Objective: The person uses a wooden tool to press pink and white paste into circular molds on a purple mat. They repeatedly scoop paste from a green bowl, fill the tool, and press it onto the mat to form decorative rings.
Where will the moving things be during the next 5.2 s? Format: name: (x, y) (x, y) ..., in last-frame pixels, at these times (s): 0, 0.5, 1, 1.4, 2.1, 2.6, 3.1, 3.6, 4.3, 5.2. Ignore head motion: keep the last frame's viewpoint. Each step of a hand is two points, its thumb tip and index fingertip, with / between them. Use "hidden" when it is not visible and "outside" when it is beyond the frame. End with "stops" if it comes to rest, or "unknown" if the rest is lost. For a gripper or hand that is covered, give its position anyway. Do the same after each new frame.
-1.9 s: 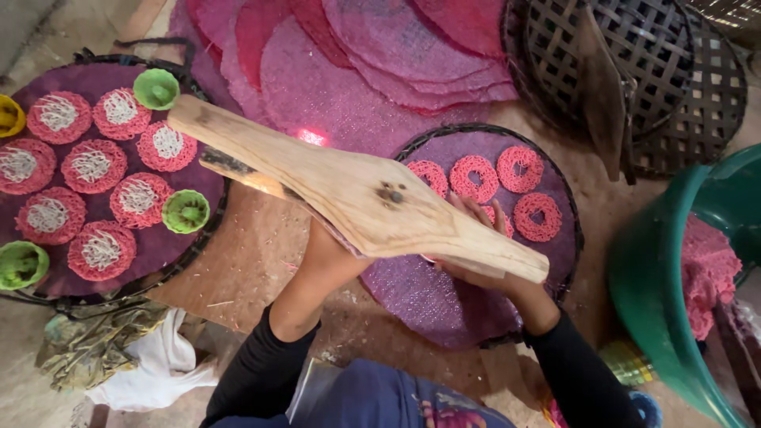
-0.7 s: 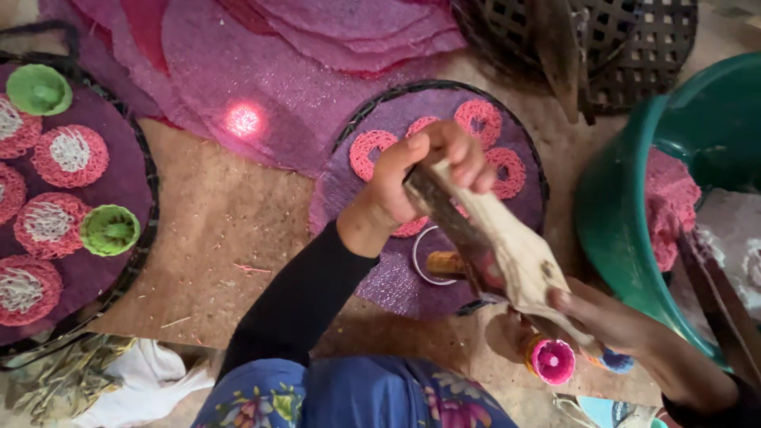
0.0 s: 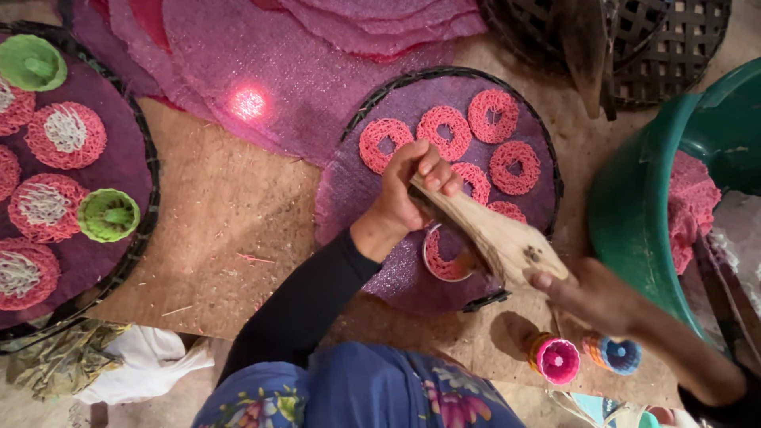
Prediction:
light wooden press plunger with white piston: (505, 246) (477, 252) (517, 229) (438, 194) (426, 181) (404, 173) (403, 268) (639, 341) (715, 302) (528, 152)
wooden press base with brass barrel: (466, 244) (433, 237) (464, 220) (373, 186) (366, 179) (382, 218) (435, 270) (509, 340) (558, 406) (544, 266)
white ring mold: (451, 252) (451, 252) hidden hidden (457, 251) (433, 261) (417, 275) stops
wooden spatula with pink paste: (728, 303) (728, 303) (728, 303) (728, 303) (728, 303) (728, 303) (728, 303) (728, 303) (728, 303) outside
left hand: (419, 138)/(416, 169) (394, 136)/(392, 170) (497, 258)/(497, 231) (458, 232)/(453, 194) (450, 226)/(443, 190) (431, 222)/(427, 188) (483, 302)/(507, 296) (544, 311)/(547, 301) (578, 362)/(631, 322) (487, 200)/(520, 216)
right hand: (529, 274)/(555, 312) (503, 280)/(531, 310) (555, 290)/(511, 289) (432, 256)/(434, 229) (448, 277)/(466, 225) (431, 300)/(445, 231) (597, 313)/(614, 257) (721, 265)/(728, 219) outside/(736, 272) outside

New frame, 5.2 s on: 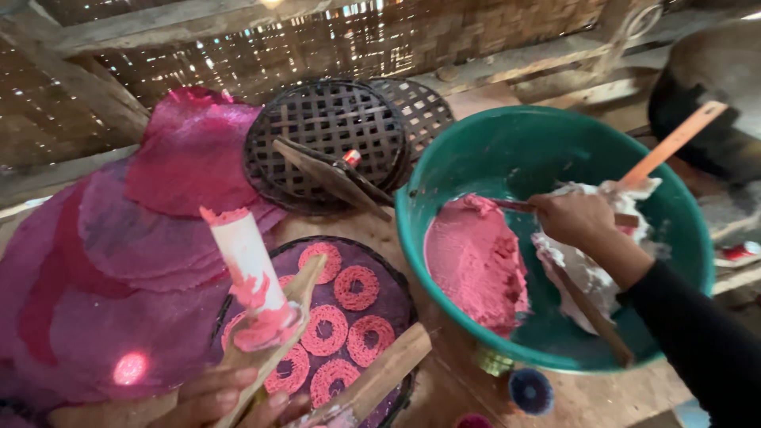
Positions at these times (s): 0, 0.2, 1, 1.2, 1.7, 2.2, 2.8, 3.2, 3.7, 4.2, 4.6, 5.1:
light wooden press plunger with white piston: (271, 333) (254, 328) (311, 327) (326, 327) (218, 325) (211, 329) (347, 427) (427, 396) outside (311, 388) (303, 412) (297, 415)
wooden press base with brass barrel: (339, 410) (316, 408) (366, 374) (398, 409) (301, 357) (281, 360) (200, 394) outside outside outside outside outside
wooden spatula with pink paste: (559, 212) (571, 221) (559, 357) (521, 351) (501, 365) (473, 360) (563, 268) stops
left hand: (271, 381)/(270, 393) (252, 393)/(245, 399) (364, 370)/(350, 355) (403, 365)/(398, 355) (327, 369)/(300, 341) (338, 375)/(320, 347) (289, 377)/(281, 352) outside outside outside/(36, 424) (101, 427)/(135, 401) (156, 403)/(173, 398)
right hand: (540, 212)/(527, 203) (548, 225)/(533, 216) (594, 384)/(572, 362) (515, 388)/(499, 373) outside/(514, 401) (492, 404)/(489, 389) (444, 365)/(423, 348) outside/(405, 339) outside/(378, 426) (482, 412)/(455, 406) (396, 398)/(403, 404) (359, 416)/(395, 424)

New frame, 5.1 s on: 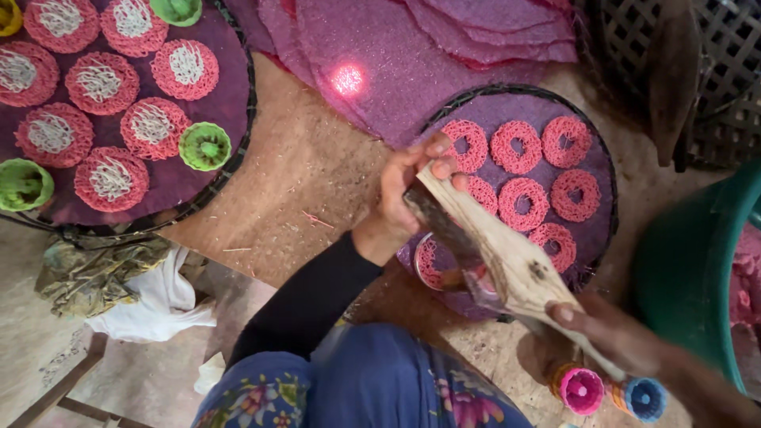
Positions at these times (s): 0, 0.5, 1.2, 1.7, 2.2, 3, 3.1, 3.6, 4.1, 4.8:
light wooden press plunger with white piston: (514, 262) (481, 254) (520, 217) (479, 200) (482, 194) (480, 186) (483, 186) (478, 186) (482, 185) (483, 182)
wooden press base with brass barrel: (473, 267) (445, 260) (460, 238) (439, 238) (444, 238) (450, 234) (453, 234) (448, 234) (453, 232) (454, 230)
left hand: (418, 144)/(430, 152) (385, 120)/(402, 133) (503, 264)/(502, 214) (481, 243)/(476, 194) (482, 243)/(483, 205) (481, 244)/(483, 208) (480, 245)/(483, 209) (478, 245)/(480, 207) (482, 243)/(486, 208) (483, 239)/(487, 204)
right hand: (552, 305)/(542, 324) (514, 301)/(516, 328) (490, 280)/(490, 247) (440, 288)/(444, 256) (441, 283)/(444, 254) (448, 282)/(461, 244) (447, 284)/(460, 244) (468, 290)/(486, 257) (461, 307)/(478, 264) (463, 317)/(481, 279)

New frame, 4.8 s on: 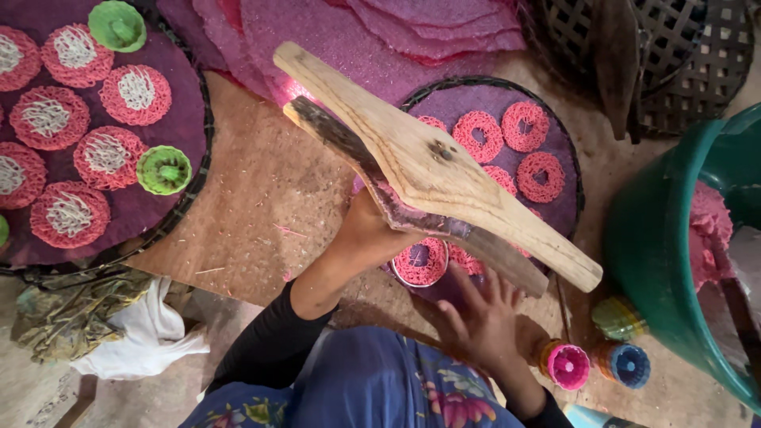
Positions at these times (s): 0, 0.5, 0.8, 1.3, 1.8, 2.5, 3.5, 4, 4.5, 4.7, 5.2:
light wooden press plunger with white piston: (433, 166) (429, 167) (430, 169) (412, 163) (400, 164) (406, 160) (312, 162) (304, 135) stops
wooden press base with brass barrel: (410, 216) (407, 217) (407, 221) (394, 214) (385, 215) (391, 210) (305, 219) (307, 195) (304, 191) stops
white ring mold: (420, 259) (420, 259) (419, 259) (422, 259) (427, 258) (422, 260) (403, 220) (393, 197) stops
left hand: (439, 223)/(438, 188) (436, 227)/(433, 191) (436, 233)/(431, 191) (420, 225)/(413, 185) (412, 224)/(408, 187) (420, 224)/(416, 187) (345, 214)/(328, 172) (367, 186)/(349, 143) (361, 187)/(343, 144) (354, 182)/(336, 143) (349, 182)/(339, 149)
right hand: (439, 305)/(452, 266) (438, 291)/(458, 252) (417, 291)/(421, 228) (422, 293)/(423, 229) (427, 294)/(423, 236) (423, 297)/(432, 237) (479, 178)/(491, 124) (582, 180)/(591, 159) (569, 151)/(576, 144) (566, 149)/(570, 152) (577, 139)/(579, 140)

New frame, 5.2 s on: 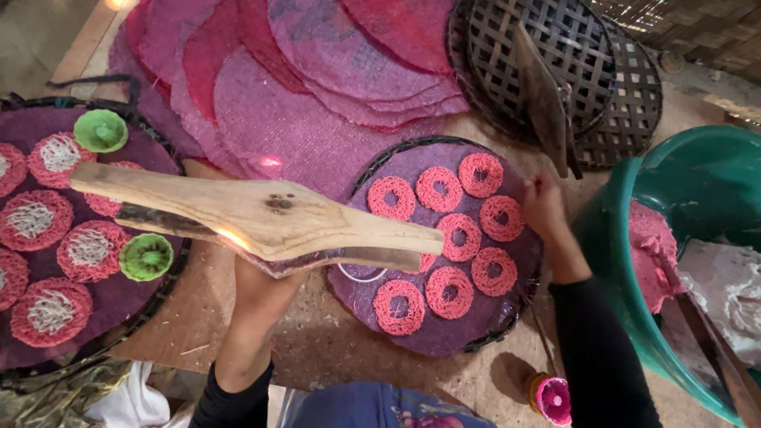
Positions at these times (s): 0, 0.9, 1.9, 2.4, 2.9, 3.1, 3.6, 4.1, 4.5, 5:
light wooden press plunger with white piston: (274, 214) (448, 218) (395, 229) (390, 223) (437, 244) (412, 232) (266, 197) (296, 120) (295, 110) (306, 112)
wooden press base with brass barrel: (276, 262) (412, 245) (371, 244) (365, 233) (410, 249) (381, 235) (238, 227) (296, 146) (297, 132) (310, 137)
white ring mold: (363, 258) (363, 258) (363, 258) (363, 258) (363, 258) (365, 256) (372, 252) (504, 396) (488, 384) (488, 384)
left hand: (319, 249)/(307, 221) (436, 281)/(423, 233) (292, 148)/(306, 168) (289, 141)/(296, 170) (308, 174)/(349, 171) (410, 259)/(410, 217) (311, 216)/(292, 189) (321, 165)/(319, 157) (326, 144)/(319, 134) (302, 200)/(298, 213)
right hand: (525, 179)/(527, 178) (575, 308)/(527, 279) (444, 254)/(446, 282) (427, 249)/(454, 264) (464, 271)/(470, 281) (475, 246)/(444, 268) (371, 285)/(374, 215) outside/(489, 358) (585, 414)/(598, 387) (545, 226)/(560, 209)

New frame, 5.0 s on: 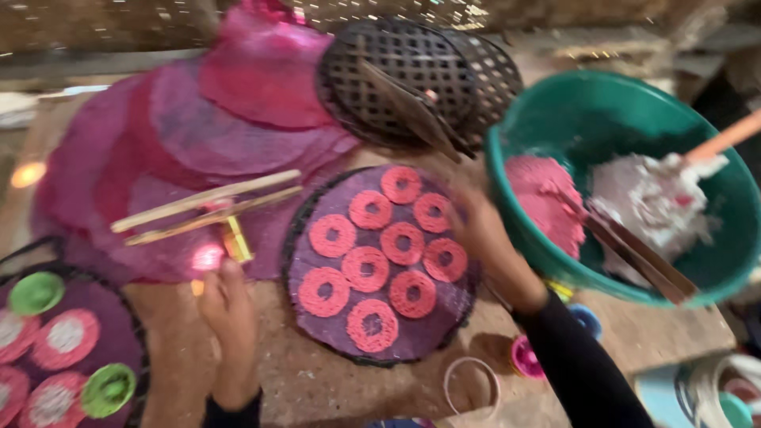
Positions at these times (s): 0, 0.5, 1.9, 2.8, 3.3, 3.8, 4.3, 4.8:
wooden spatula with pink paste: (618, 247) (618, 247) (618, 247) (603, 209) (582, 121) (584, 140) stops
wooden spatula with white paste: (648, 256) hidden hidden hidden hidden (626, 228) (617, 209) (674, 250)
dark wooden press plunger with white piston: (407, 109) (420, 117) (610, 340) (347, 247) (348, 249) (348, 252) (348, 255) (371, 225)
dark wooden press base with barrel: (428, 107) (444, 121) (345, 329) (442, 323) (434, 322) (425, 322) (416, 321) (391, 310)
left hand: (230, 269)/(232, 283) (239, 411)/(228, 402) (370, 359)/(366, 337) (329, 259)/(351, 267) unknown
right hand: (450, 210)/(455, 192) (426, 154)/(449, 135) (706, 253)/(665, 266) (619, 227)/(633, 219) (559, 140)/(565, 137) (613, 237)/(613, 219) (607, 216)/(610, 214) (720, 304)/(693, 265)

